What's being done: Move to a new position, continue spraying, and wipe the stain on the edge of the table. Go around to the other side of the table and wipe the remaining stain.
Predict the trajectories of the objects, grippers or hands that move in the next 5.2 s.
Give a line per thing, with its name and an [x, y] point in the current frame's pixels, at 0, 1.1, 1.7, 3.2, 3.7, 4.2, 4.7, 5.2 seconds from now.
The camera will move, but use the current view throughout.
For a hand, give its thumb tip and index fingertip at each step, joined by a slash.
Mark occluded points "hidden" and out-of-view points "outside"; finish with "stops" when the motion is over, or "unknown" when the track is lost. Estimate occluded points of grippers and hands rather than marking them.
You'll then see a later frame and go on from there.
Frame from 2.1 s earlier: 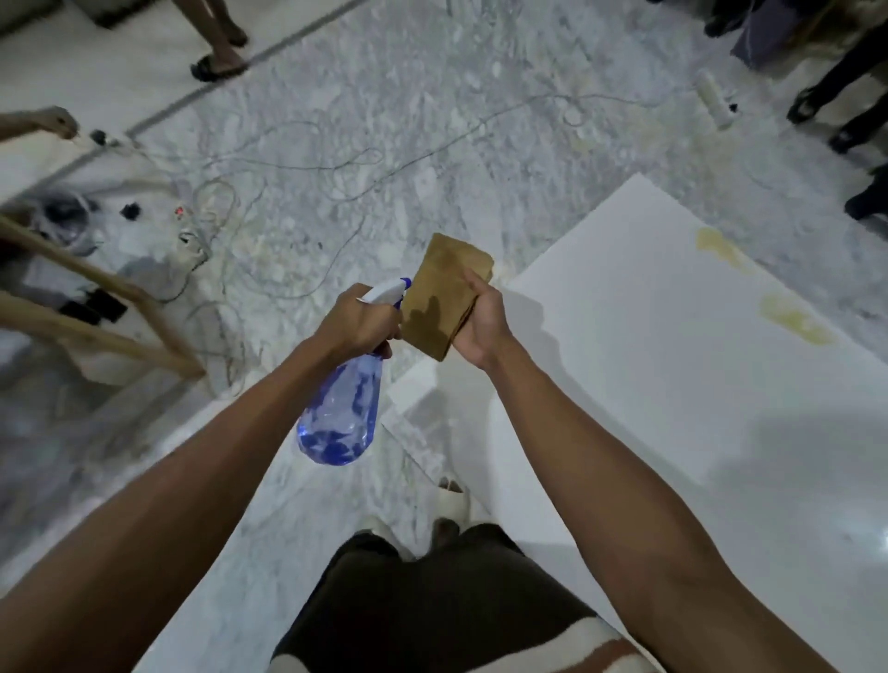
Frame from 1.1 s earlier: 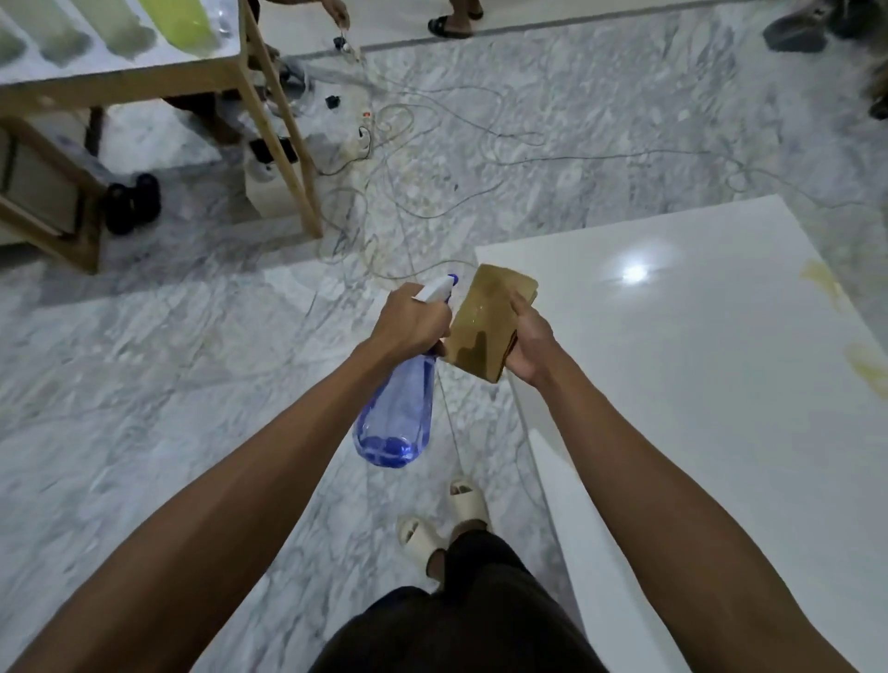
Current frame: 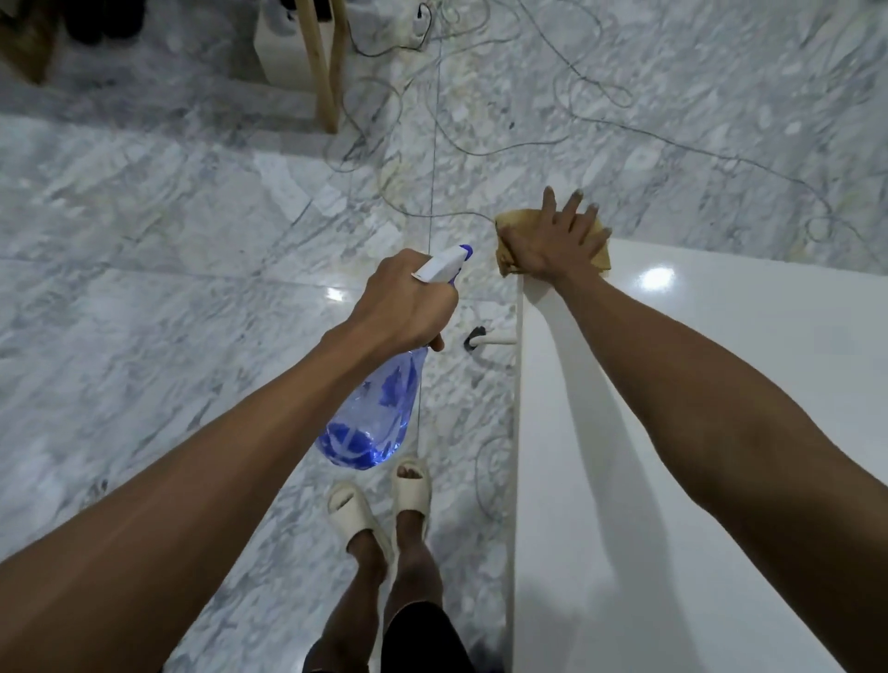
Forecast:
blue spray bottle: [387, 370] [335, 484] [345, 638] outside outside outside outside outside
folded tan cloth: [552, 243] [548, 310] [549, 456] outside outside outside outside outside
left hand: [436, 293]/[427, 310] [385, 413]/[386, 419] [405, 568]/[405, 580] outside outside outside outside outside
right hand: [505, 225]/[553, 194] [514, 326]/[547, 286] [512, 466]/[552, 427] outside outside outside outside outside

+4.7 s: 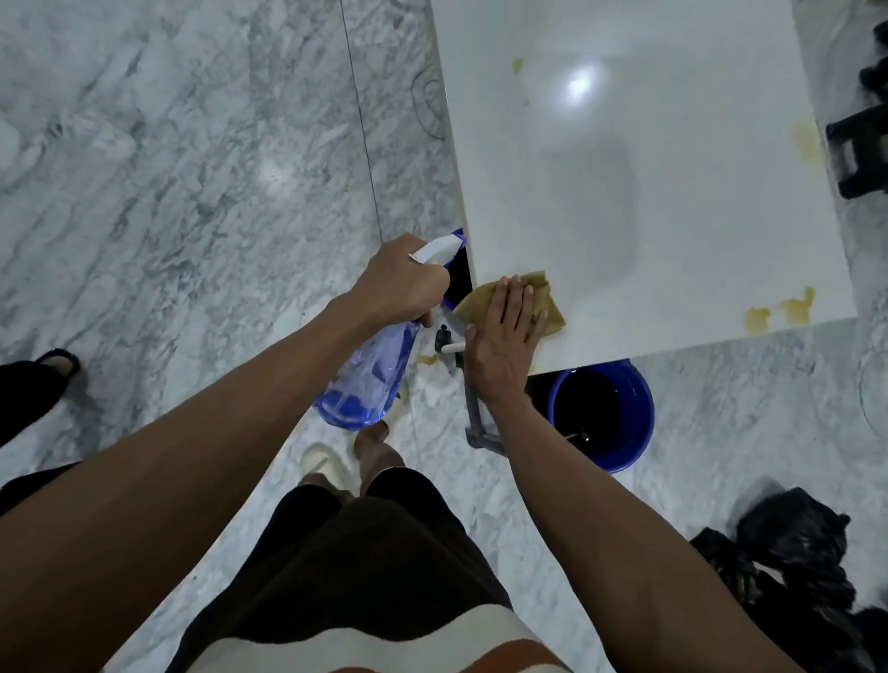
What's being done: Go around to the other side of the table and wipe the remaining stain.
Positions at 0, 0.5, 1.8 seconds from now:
blue spray bottle: [383, 343] [342, 424] [276, 266]
folded tan cloth: [513, 305] [515, 352] [488, 164]
left hand: [426, 285]/[428, 293] [382, 357]/[388, 359] [384, 166]/[373, 184]
right hand: [477, 328]/[507, 289] [476, 378]/[509, 331] [546, 138]/[484, 137]

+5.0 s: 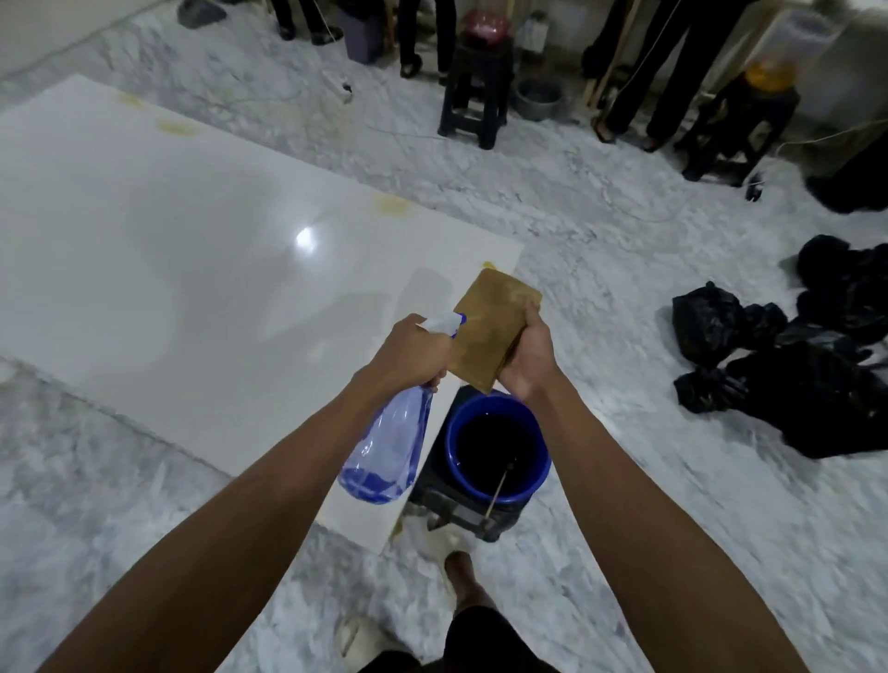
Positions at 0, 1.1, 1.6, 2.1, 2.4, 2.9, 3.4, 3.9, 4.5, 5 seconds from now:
blue spray bottle: [397, 413] [422, 308] [410, 313] [330, 375] [276, 436] [238, 523] [199, 628] [292, 538] [427, 387] [481, 302]
folded tan cloth: [491, 326] [499, 237] [493, 252] [462, 314] [437, 368] [391, 470] [358, 568] [468, 480] [547, 332] [545, 294]
left hand: [455, 335]/[447, 356] [442, 265]/[444, 275] [435, 265]/[435, 277] [371, 327]/[371, 338] [322, 394]/[333, 398] [299, 474]/[298, 478] [272, 568]/[276, 583] [363, 498]/[376, 505] [498, 331]/[491, 347] [521, 253]/[508, 272]
right hand: [532, 301]/[486, 308] [476, 241]/[484, 228] [469, 260]/[477, 245] [432, 319]/[448, 304] [407, 377]/[425, 354] [345, 486]/[368, 456] [318, 586]/[336, 547] [540, 495]/[486, 458] [605, 323]/[558, 311] [551, 270]/[543, 279]

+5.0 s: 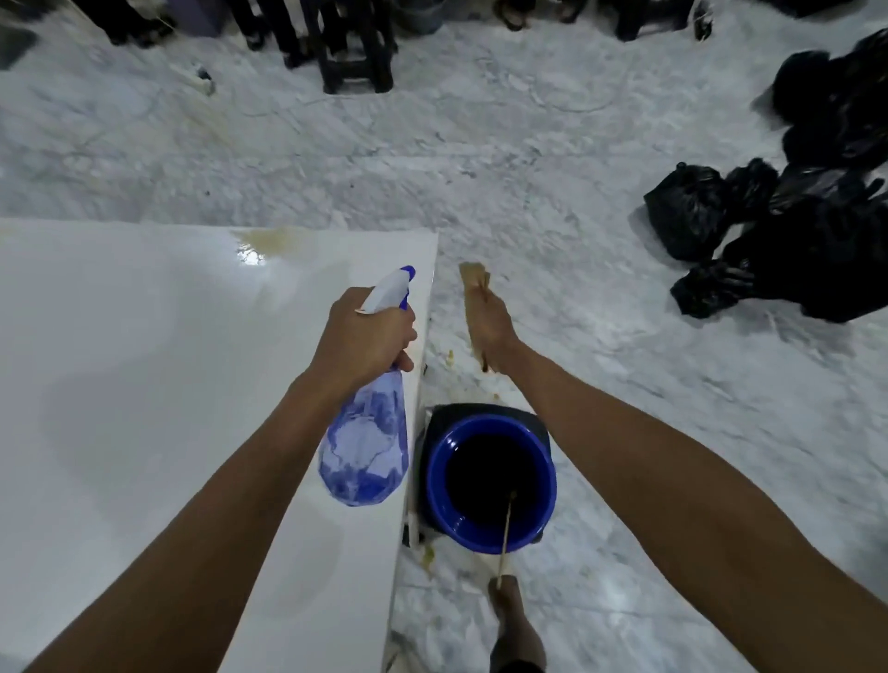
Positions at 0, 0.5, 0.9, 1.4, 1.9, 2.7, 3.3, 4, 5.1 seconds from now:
blue spray bottle: [372, 398] [366, 370] [380, 387] [390, 440] [369, 572] outside outside outside [530, 150]
folded tan cloth: [476, 308] [422, 244] [419, 257] [430, 323] [403, 407] [373, 595] outside [578, 671] [579, 15]
left hand: [403, 305]/[398, 335] [381, 315]/[395, 312] [404, 335]/[407, 337] [410, 392]/[417, 394] [392, 509]/[393, 496] outside outside outside [521, 76]/[533, 75]
right hand: [471, 279]/[469, 284] [394, 257]/[401, 235] [392, 278]/[403, 250] [398, 366]/[419, 328] [345, 449]/[349, 407] [334, 650]/[334, 599] outside [659, 602]/[569, 621] outside

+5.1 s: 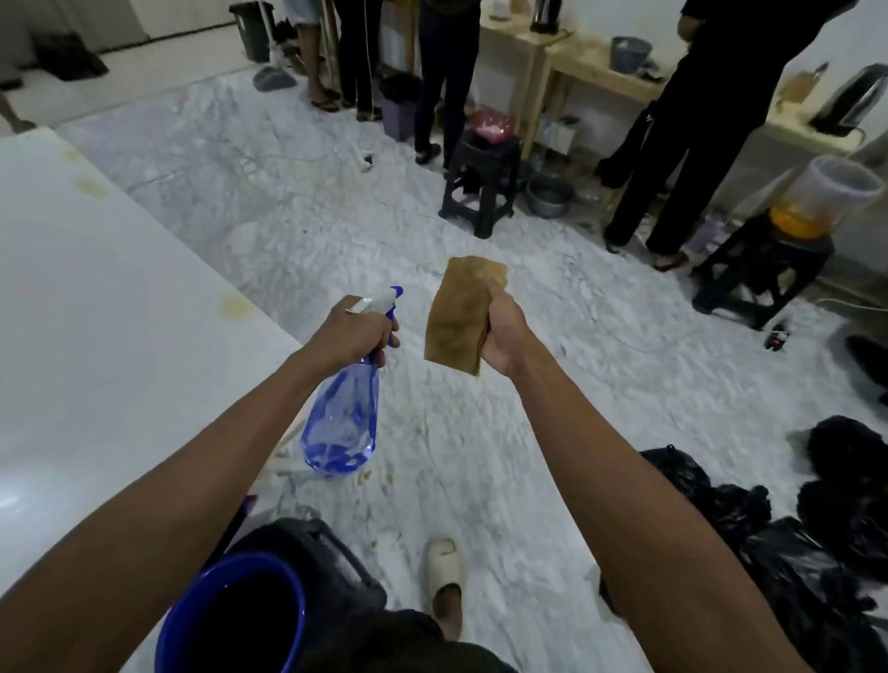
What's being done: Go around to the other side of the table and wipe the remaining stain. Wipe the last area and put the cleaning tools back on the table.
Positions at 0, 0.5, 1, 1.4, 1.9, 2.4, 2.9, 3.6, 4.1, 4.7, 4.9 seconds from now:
blue spray bottle: [350, 387] [334, 269] [266, 168] [155, 123] [59, 88] [25, 72] [20, 93] [14, 122] [17, 142] [45, 187] [68, 202]
folded tan cloth: [462, 314] [391, 218] [290, 130] [175, 94] [56, 48] [18, 70] [49, 97] [35, 141] [68, 162] [102, 200] [111, 210]
left hand: [376, 333]/[391, 336] [348, 219]/[355, 224] [249, 128]/[261, 134] [146, 90]/[154, 96] [42, 52]/[53, 65] [3, 49]/[13, 54] outside/[3, 85] outside outside/[1, 135] [17, 159]/[29, 182] [43, 176]/[53, 194]
right hand: [482, 275]/[451, 289] [391, 182]/[377, 206] [273, 101]/[271, 128] [160, 63]/[155, 88] [49, 22]/[37, 41] [5, 48]/[1, 69] [22, 82]/[39, 104] [26, 154]/[20, 150] [61, 178]/[52, 173] [94, 216]/[83, 213] [101, 225]/[91, 224]

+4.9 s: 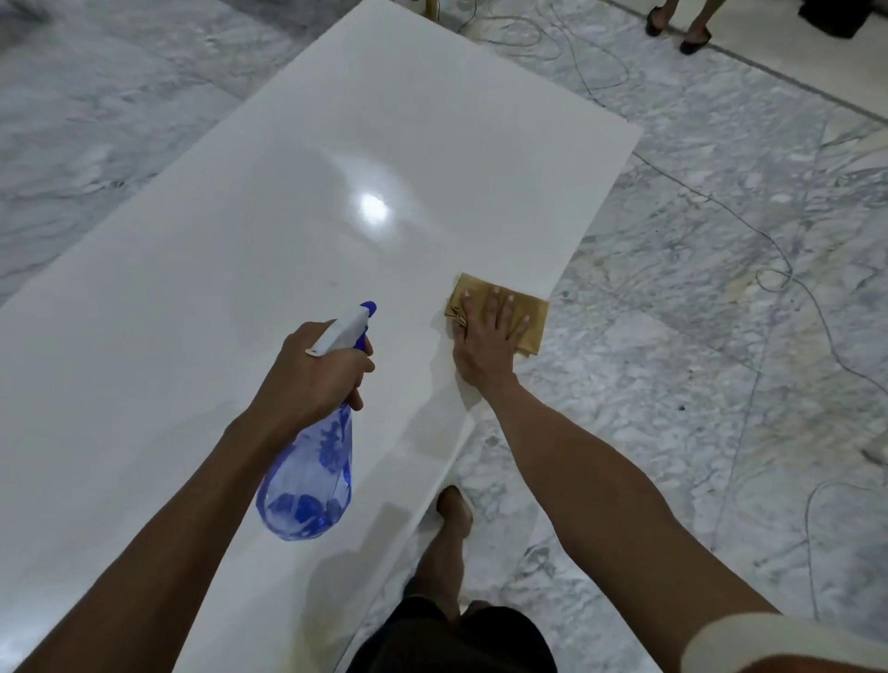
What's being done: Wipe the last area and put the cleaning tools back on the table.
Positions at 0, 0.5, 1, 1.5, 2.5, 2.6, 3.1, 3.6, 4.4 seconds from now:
blue spray bottle: [318, 432] outside outside outside outside outside outside outside [682, 249]
folded tan cloth: [497, 314] [405, 437] [318, 602] outside outside outside outside outside [776, 191]
left hand: [358, 366]/[363, 362] [163, 607]/[181, 598] outside outside outside outside outside outside [759, 193]/[748, 217]
right hand: [458, 323]/[468, 297] [358, 455]/[376, 416] [267, 616]/[287, 567] outside outside outside outside outside/[843, 631] [865, 166]/[784, 162]

